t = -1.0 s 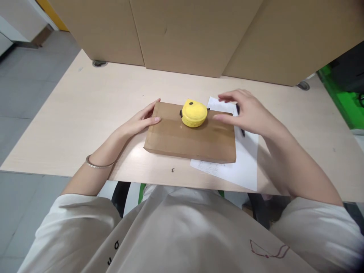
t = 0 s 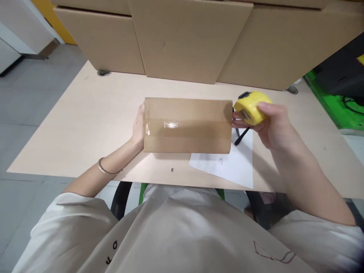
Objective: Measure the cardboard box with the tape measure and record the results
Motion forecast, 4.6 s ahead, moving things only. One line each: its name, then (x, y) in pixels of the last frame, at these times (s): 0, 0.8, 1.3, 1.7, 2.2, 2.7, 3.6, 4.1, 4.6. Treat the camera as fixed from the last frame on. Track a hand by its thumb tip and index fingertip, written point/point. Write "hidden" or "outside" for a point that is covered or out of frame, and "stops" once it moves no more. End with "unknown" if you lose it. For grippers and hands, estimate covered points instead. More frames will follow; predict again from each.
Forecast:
brown cardboard box: (188, 126) (193, 121) (192, 126) (192, 128) (192, 130) (190, 130) (178, 121) (189, 139) (189, 142)
yellow tape measure: (252, 108) (223, 67) (184, 62) (206, 61) (220, 68) (197, 65) (246, 63) (200, 93) (179, 96)
right hand: (243, 101)/(235, 109) (220, 56)/(215, 70) (169, 43)/(179, 70) (198, 50)/(200, 71) (209, 53)/(209, 72) (185, 43)/(199, 66) (243, 42)/(236, 63) (190, 74)/(194, 94) (163, 83)/(177, 95)

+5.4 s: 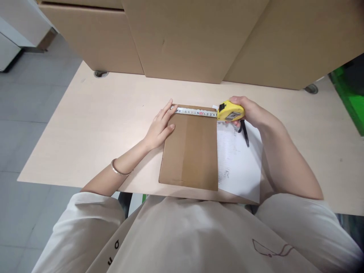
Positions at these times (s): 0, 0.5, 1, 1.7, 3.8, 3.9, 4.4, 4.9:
brown cardboard box: (191, 147) (191, 148) (191, 147) (194, 129) (192, 139) stops
yellow tape measure: (230, 112) (214, 102) (183, 96) (240, 75) (210, 111) (235, 109) (247, 119) (248, 119)
left hand: (173, 128)/(177, 106) (174, 128)/(173, 101) (167, 148)/(163, 106) (149, 144)/(150, 117) (162, 112)/(161, 114) stops
right hand: (220, 99)/(225, 113) (203, 86)/(209, 104) (170, 81)/(180, 98) (239, 57)/(233, 71) (206, 101)/(210, 115) (226, 101)/(226, 113) (241, 108)/(238, 121) (245, 107)/(239, 120)

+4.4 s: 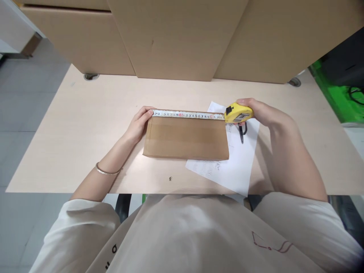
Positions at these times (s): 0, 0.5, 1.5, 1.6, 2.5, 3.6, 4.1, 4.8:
yellow tape measure: (238, 114) (240, 113) (171, 116) (175, 117) stops
black pen: (241, 133) (241, 133) (241, 133) (241, 133) (266, 137) (267, 151) stops
left hand: (155, 110)/(153, 112) (156, 110)/(154, 113) (157, 131)/(159, 108) (158, 130)/(159, 108) (194, 187)/(203, 171) (196, 189)/(205, 174) stops
right hand: (232, 103)/(229, 116) (236, 102)/(230, 114) (165, 128)/(163, 113) (168, 130)/(165, 114) (233, 136)/(242, 142) (223, 152)/(236, 154) stops

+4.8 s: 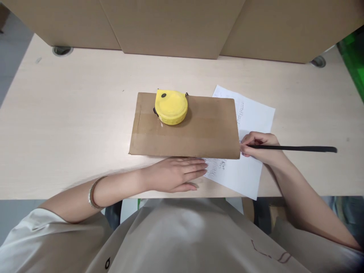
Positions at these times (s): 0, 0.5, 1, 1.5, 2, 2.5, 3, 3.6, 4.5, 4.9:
black pen: (290, 148) (286, 148) (287, 148) (288, 148) (289, 148) (297, 154) (287, 153) (290, 152) stops

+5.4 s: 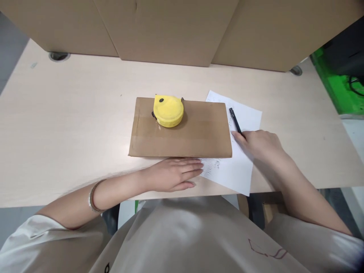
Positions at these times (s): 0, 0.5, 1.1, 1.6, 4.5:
brown cardboard box: (180, 128) (180, 128) (182, 125) (173, 108) (165, 122)
yellow tape measure: (168, 111) (168, 111) (269, 76) (279, 65) (181, 9)
black pen: (236, 124) (247, 143) stops
left hand: (194, 188)/(201, 172) (191, 200)/(201, 184) (132, 107)/(134, 105) (109, 104)/(117, 107) (155, 69)/(164, 51)
right hand: (225, 133)/(245, 146) (207, 108)/(213, 100) (244, 79)/(238, 90) (273, 52)/(239, 64) outside/(170, 21)

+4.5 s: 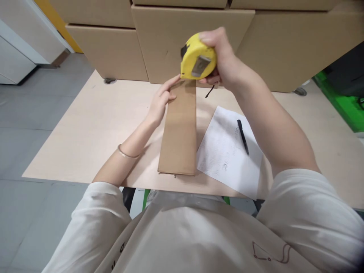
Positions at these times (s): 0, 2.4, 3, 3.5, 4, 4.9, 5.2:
brown cardboard box: (180, 129) hidden (199, 142) (197, 142) (197, 142) (185, 127) (195, 132)
yellow tape measure: (198, 58) (188, 103) (236, 108) (234, 107) (195, 100) (239, 92) (262, 122)
right hand: (191, 36)/(191, 62) (175, 94)/(188, 101) (231, 101)/(235, 112) (227, 99)/(232, 111) (182, 96)/(194, 99) (236, 83)/(226, 96) (256, 113)/(242, 125)

